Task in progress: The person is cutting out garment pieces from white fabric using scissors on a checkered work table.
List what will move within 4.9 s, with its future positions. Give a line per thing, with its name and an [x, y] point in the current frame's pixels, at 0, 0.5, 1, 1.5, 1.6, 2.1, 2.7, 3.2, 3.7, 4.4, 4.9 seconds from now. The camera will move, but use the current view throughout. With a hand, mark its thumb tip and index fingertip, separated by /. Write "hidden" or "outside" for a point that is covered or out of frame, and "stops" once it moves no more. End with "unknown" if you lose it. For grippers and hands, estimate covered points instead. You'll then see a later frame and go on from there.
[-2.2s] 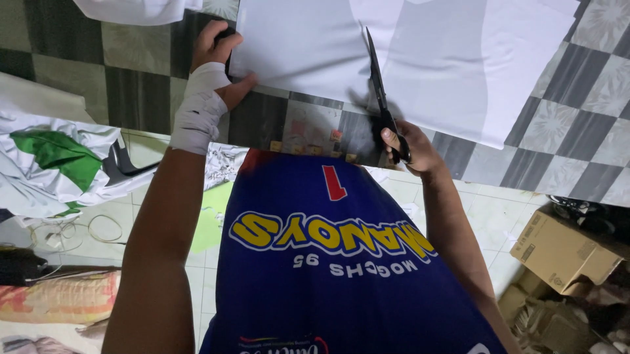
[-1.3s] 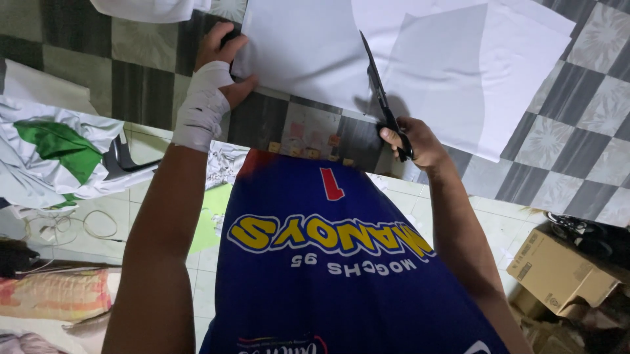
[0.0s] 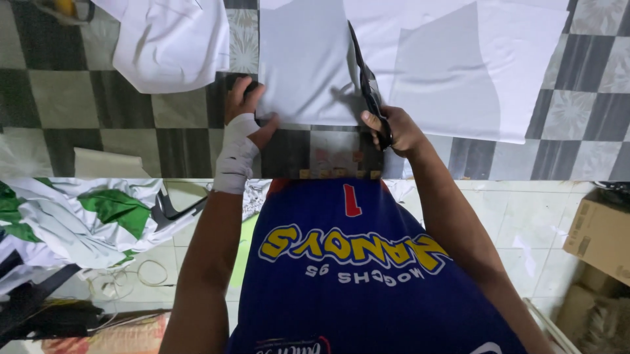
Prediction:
black scissors: [369, 91] [357, 72] [350, 51] [351, 41] [356, 34] outside outside outside outside outside outside
left hand: [277, 116]/[264, 88] [275, 114]/[266, 88] [276, 115]/[266, 88] [280, 117]/[266, 88] [280, 118]/[267, 88] [319, 112]/[299, 84] [344, 100]/[314, 71] stops
right hand: [361, 111]/[370, 125] [352, 87]/[356, 107] [345, 61]/[350, 86] [343, 52]/[351, 73] [352, 51]/[361, 75] outside outside outside outside outside outside

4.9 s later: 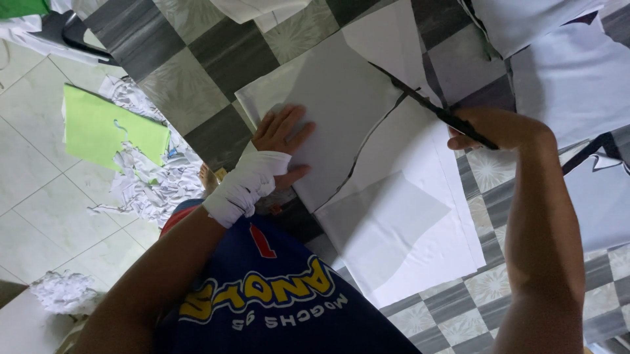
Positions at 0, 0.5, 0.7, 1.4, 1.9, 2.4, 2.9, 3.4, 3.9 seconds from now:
black scissors: [435, 108] [431, 106] [427, 104] [420, 98] [417, 93] [409, 93] [403, 93] [376, 99] [371, 104]
right hand: [451, 147]/[460, 144] [444, 147]/[456, 144] [440, 142]/[448, 139] [431, 137]/[446, 135] [431, 133]/[447, 131] [417, 130]/[434, 131] [417, 132]/[427, 135] [376, 135]/[393, 140] [362, 134]/[380, 144]

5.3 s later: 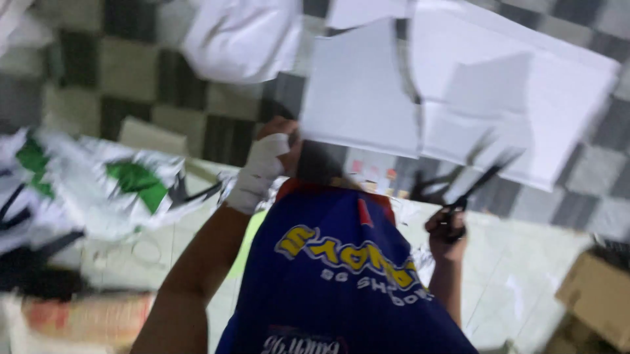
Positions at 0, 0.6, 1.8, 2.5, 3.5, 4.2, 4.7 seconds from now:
black scissors: [471, 192] [415, 216] [408, 200] [410, 196] [409, 194] [410, 192] [412, 189]
white fabric sheet: [497, 88] [497, 88] [497, 88] [482, 126] stops
left hand: [300, 141]/[300, 131] [410, 161]/[412, 154] [400, 164]/[403, 155] [422, 151]/[417, 150] [419, 153]/[414, 153] stops
right hand: [460, 210]/[445, 211] [413, 242]/[405, 245] [396, 211]/[391, 222] [397, 213]/[391, 224] [397, 211]/[392, 223] [393, 211]/[392, 223] [402, 206]/[391, 217]

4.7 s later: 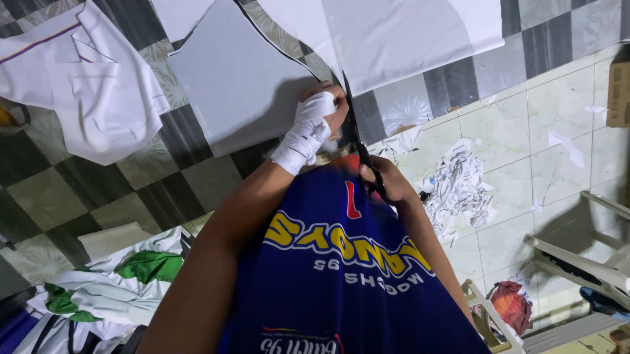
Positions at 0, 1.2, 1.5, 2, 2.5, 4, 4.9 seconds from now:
black scissors: [358, 140] [350, 108] [348, 95] [346, 86] [345, 75] [487, 144] [486, 102]
white fabric sheet: [390, 33] [391, 27] [390, 26] [389, 21] [388, 22] [389, 20] [402, 19]
left hand: [343, 101]/[341, 104] [343, 104]/[339, 106] [342, 105]/[338, 108] [349, 109]/[341, 108] [353, 101]/[341, 106] [349, 100]/[345, 102] [362, 86]/[354, 91]
right hand: [355, 164]/[359, 176] [345, 134]/[355, 150] [343, 117]/[352, 134] [338, 110]/[349, 126] [337, 97]/[348, 116] [493, 165]/[482, 178] [481, 122]/[475, 139]

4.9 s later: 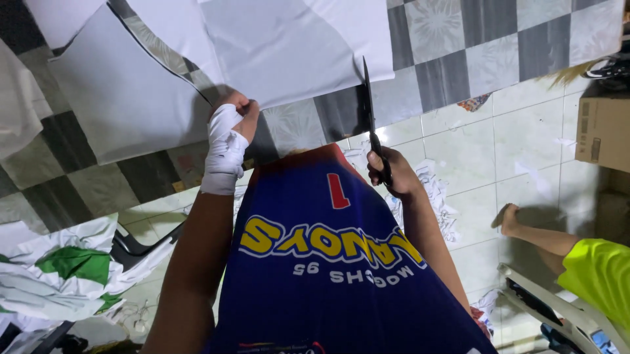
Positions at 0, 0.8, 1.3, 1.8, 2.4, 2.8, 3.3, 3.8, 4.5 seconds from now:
black scissors: [373, 130] [377, 129] [377, 120] [382, 110] [382, 94] [380, 85] [375, 71] [369, 61] [364, 54]
right hand: [364, 150]/[367, 166] [369, 153]/[378, 167] [373, 143]/[380, 158] [381, 136]/[390, 148] [387, 121]/[404, 132] [389, 115]/[408, 124] [386, 99]/[405, 109] [380, 88]/[400, 97] [375, 82]/[395, 85]

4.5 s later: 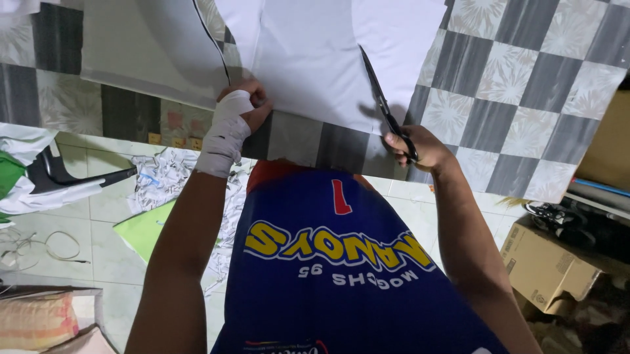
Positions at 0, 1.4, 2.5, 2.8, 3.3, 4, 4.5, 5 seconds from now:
black scissors: [385, 108] [354, 77] [352, 47] [400, 17] outside outside outside outside
white fabric sheet: [323, 55] [317, 39] [318, 39] [315, 39] [323, 36] stops
left hand: [271, 100]/[264, 102] [271, 106]/[262, 105] [273, 111]/[265, 109] [279, 108]/[267, 104] [331, 123]/[313, 90] stops
right hand: [383, 135]/[398, 146] [343, 97]/[352, 117] [340, 59]/[352, 81] [409, 38]/[428, 48] outside outside outside outside

